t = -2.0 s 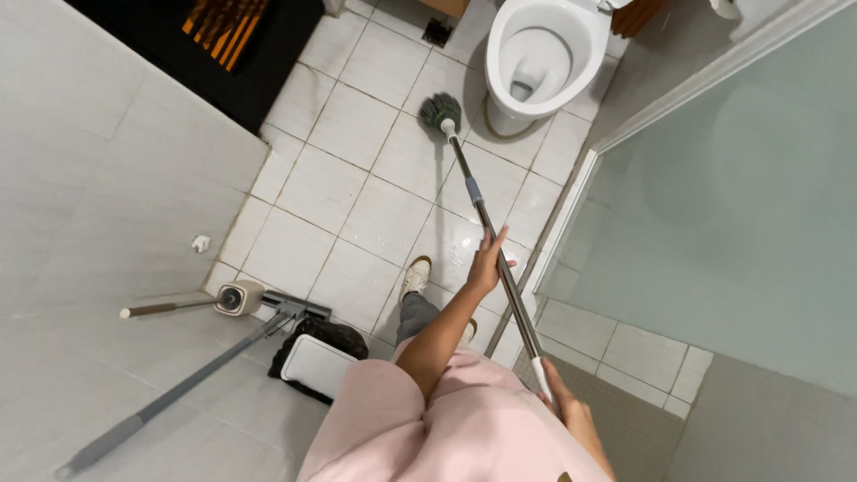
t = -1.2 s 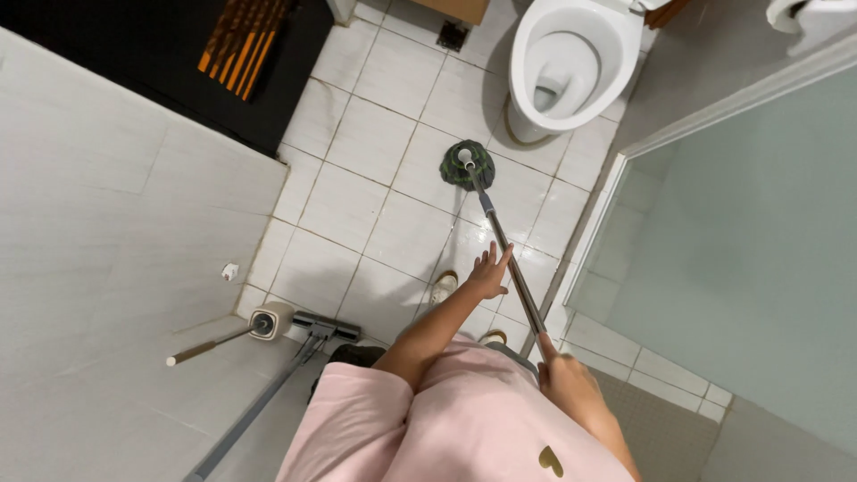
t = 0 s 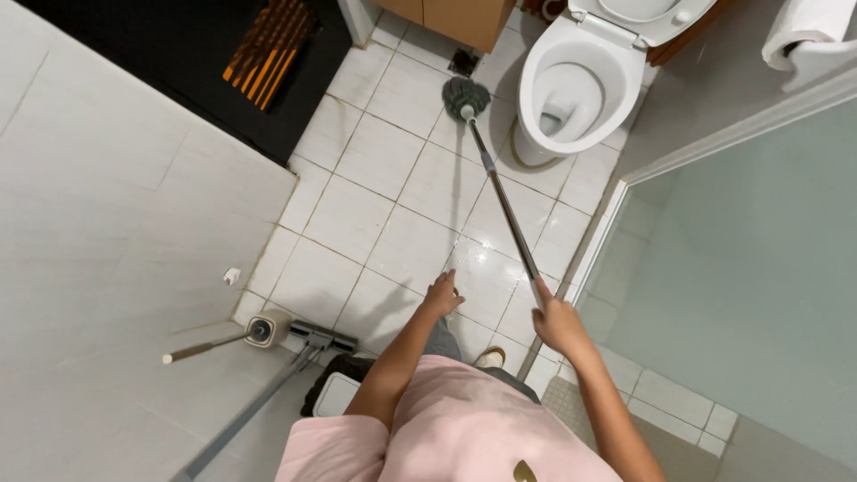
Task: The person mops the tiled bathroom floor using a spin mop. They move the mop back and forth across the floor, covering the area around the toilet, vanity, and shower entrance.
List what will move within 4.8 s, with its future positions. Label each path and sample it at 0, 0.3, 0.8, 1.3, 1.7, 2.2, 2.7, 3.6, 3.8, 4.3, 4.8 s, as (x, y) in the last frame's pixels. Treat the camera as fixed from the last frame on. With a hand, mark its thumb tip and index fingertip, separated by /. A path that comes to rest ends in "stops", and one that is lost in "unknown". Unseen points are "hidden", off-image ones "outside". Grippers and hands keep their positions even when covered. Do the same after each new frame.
spin mop with gray-green head and metal handle: (499, 191) (514, 287) (534, 315) (508, 298) (477, 202) (436, 121) (466, 212) (419, 311) (383, 354) (327, 396) (365, 371)
left hand: (464, 298)/(453, 269) (553, 317)/(521, 275) (563, 326)/(554, 321) (519, 334)/(504, 295) (439, 327)/(419, 304) (395, 341)/(380, 334) (454, 276)/(458, 278) (451, 402)/(447, 415) (440, 468)/outside outside outside
right hand: (536, 314)/(538, 283) (613, 465)/(599, 420) outside/(625, 456) (573, 433)/(576, 397) (519, 299)/(525, 280) (462, 207)/(464, 180) (536, 311)/(527, 284) (408, 314)/(414, 314) (379, 351)/(389, 355) (341, 394)/(352, 394) (370, 362)/(379, 364)

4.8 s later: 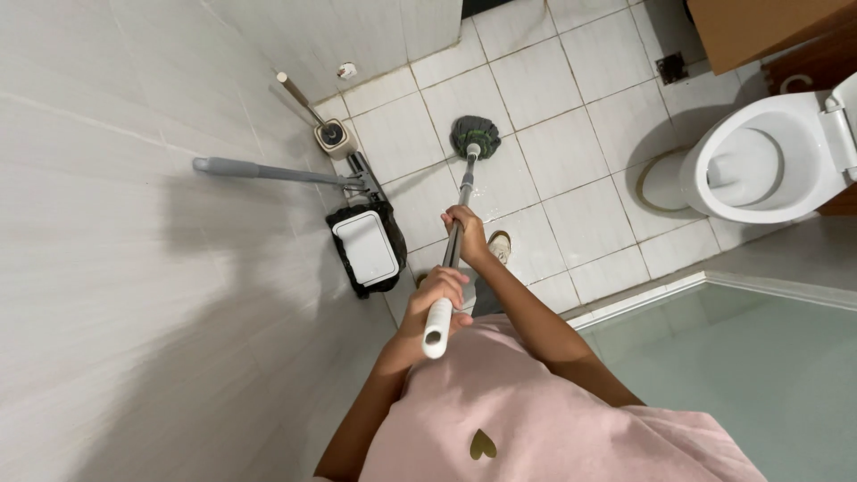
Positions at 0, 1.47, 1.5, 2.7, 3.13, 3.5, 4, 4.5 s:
spin mop with gray-green head and metal handle: (463, 205) (563, 129) (568, 125) (626, 127) (589, 215) (631, 177) (648, 133) (616, 193)
left hand: (476, 315)/(458, 309) (542, 160)/(548, 198) (547, 151)/(552, 189) (471, 239)/(470, 246) (483, 269)/(480, 272) (463, 266)/(461, 268) (568, 245)/(569, 206) (622, 309)/(590, 305)
right hand: (442, 212)/(447, 221) (525, 167)/(528, 154) (531, 161)/(532, 149) (562, 201)/(569, 200) (529, 283)/(531, 279) (588, 245)/(582, 231) (590, 199)/(592, 178) (551, 216)/(594, 215)

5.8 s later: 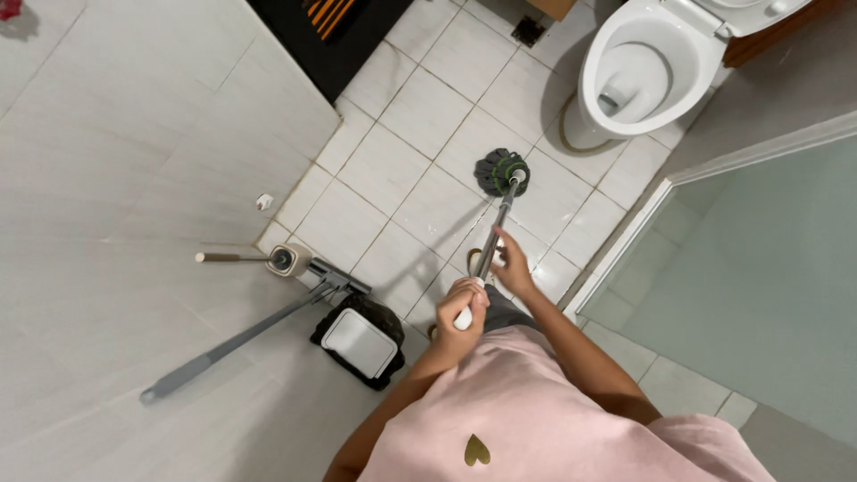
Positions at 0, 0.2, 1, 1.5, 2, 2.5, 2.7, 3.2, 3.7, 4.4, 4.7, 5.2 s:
spin mop with gray-green head and metal handle: (501, 220) (517, 201) (547, 86) (551, 86) (545, 202) (566, 238) (572, 226) (521, 222) (540, 112) (563, 115) (561, 246) (529, 389)
left hand: (480, 292)/(485, 312) (529, 269)/(517, 281) (549, 180)/(556, 161) (522, 242)/(505, 224) (485, 320)/(477, 306) (483, 341)/(476, 329) (475, 335)/(468, 324) (555, 267)/(538, 249) (535, 213)/(526, 167) (500, 268)/(488, 244) (503, 304)/(499, 272) (531, 378)/(539, 341)
right hand: (486, 262)/(494, 223) (498, 257)/(509, 221) (539, 170)/(547, 146) (545, 137)/(551, 122) (562, 288)/(564, 276) (661, 316)/(664, 320) (662, 307)/(666, 311) (520, 301)/(521, 297) (527, 190)/(532, 184) (561, 193)/(562, 193) (571, 324)/(566, 327) outside

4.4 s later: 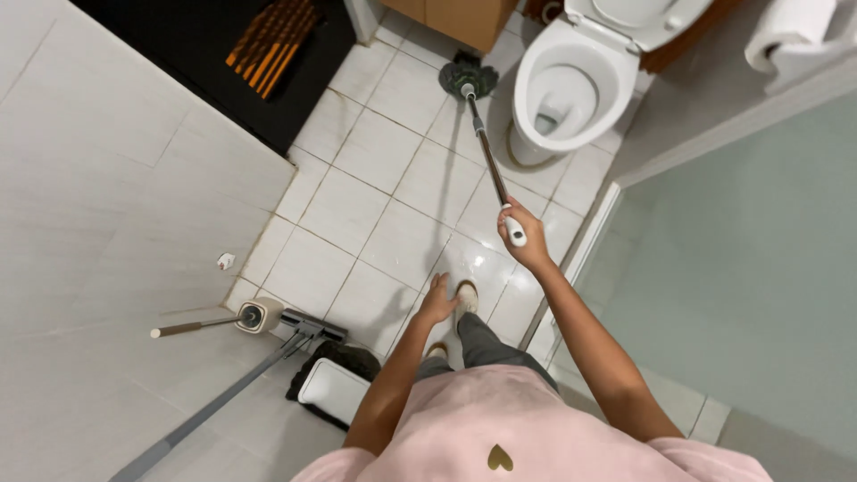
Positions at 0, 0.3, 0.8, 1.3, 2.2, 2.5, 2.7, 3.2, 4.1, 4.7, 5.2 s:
spin mop with gray-green head and metal handle: (486, 150) (489, 281) (492, 421) (541, 415) (625, 464) outside outside outside outside (531, 463) (600, 440)
left hand: (460, 296)/(447, 274) (468, 332)/(460, 300) (505, 404)/(507, 364) (542, 380)/(529, 378) (601, 392)/(590, 390) (592, 434)/(586, 437) (552, 461)/(546, 461) (592, 406)/(587, 403) (511, 431)/(504, 429) (517, 396)/(510, 394) (599, 377)/(592, 368)
right hand: (498, 222)/(499, 221) (508, 355)/(509, 357) outside outside outside outside outside outside outside outside outside

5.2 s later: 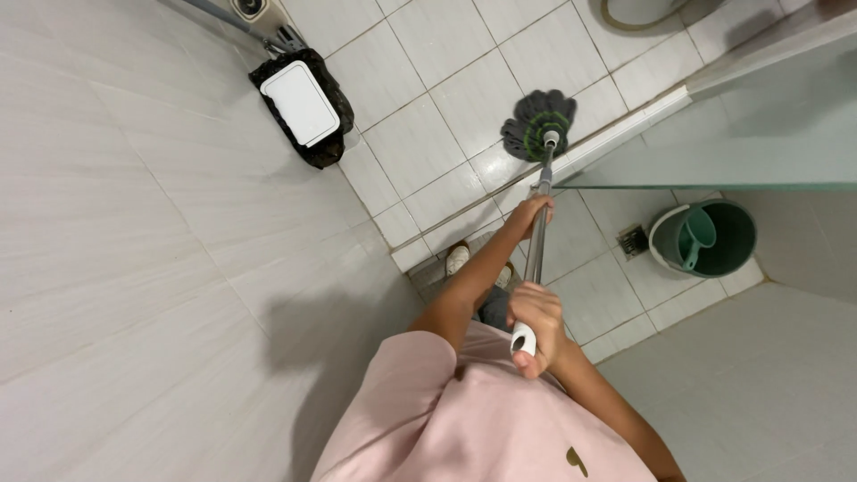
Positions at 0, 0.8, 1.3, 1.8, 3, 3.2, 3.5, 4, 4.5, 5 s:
spin mop with gray-green head and metal handle: (541, 214) (445, 261) (549, 236) (541, 161) (556, 225) (553, 224) (493, 249) (477, 235) (536, 169) (578, 124)
left hand: (562, 210)/(561, 200) (450, 263)/(447, 253) (552, 227)/(551, 223) (550, 166)/(550, 159) (559, 228)/(564, 216) (546, 234)/(558, 218) (489, 257)/(501, 239) (490, 233)/(493, 230) (512, 212)/(512, 187) (517, 211)/(509, 163)
right hand: (518, 361)/(513, 331) (598, 400)/(529, 375) (572, 399)/(548, 363) (563, 391)/(540, 352) (529, 372)/(522, 343) (532, 375)/(529, 362) (500, 407)/(495, 378) (423, 353)/(445, 335) (453, 263)/(474, 254) (491, 202)/(510, 196)

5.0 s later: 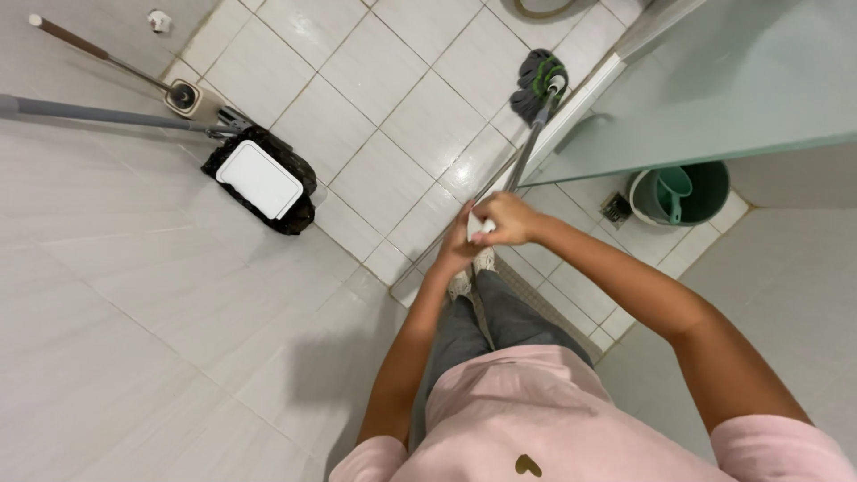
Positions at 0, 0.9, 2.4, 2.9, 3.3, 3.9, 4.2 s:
spin mop with gray-green head and metal handle: (528, 149) (501, 174) (493, 179) (526, 129) (559, 87) (460, 204) (439, 244)
left hand: (497, 240)/(475, 197) (445, 318)/(446, 296) (463, 258)/(468, 251) (500, 204)/(485, 200) (528, 161)/(518, 150) (399, 328)/(391, 311) (382, 372)/(379, 355)
right hand: (469, 245)/(485, 231) (459, 226)/(463, 233) (463, 208)/(476, 213) (494, 184)/(506, 150) (489, 230)/(498, 191) (455, 223)/(447, 194) (442, 257)/(434, 246)

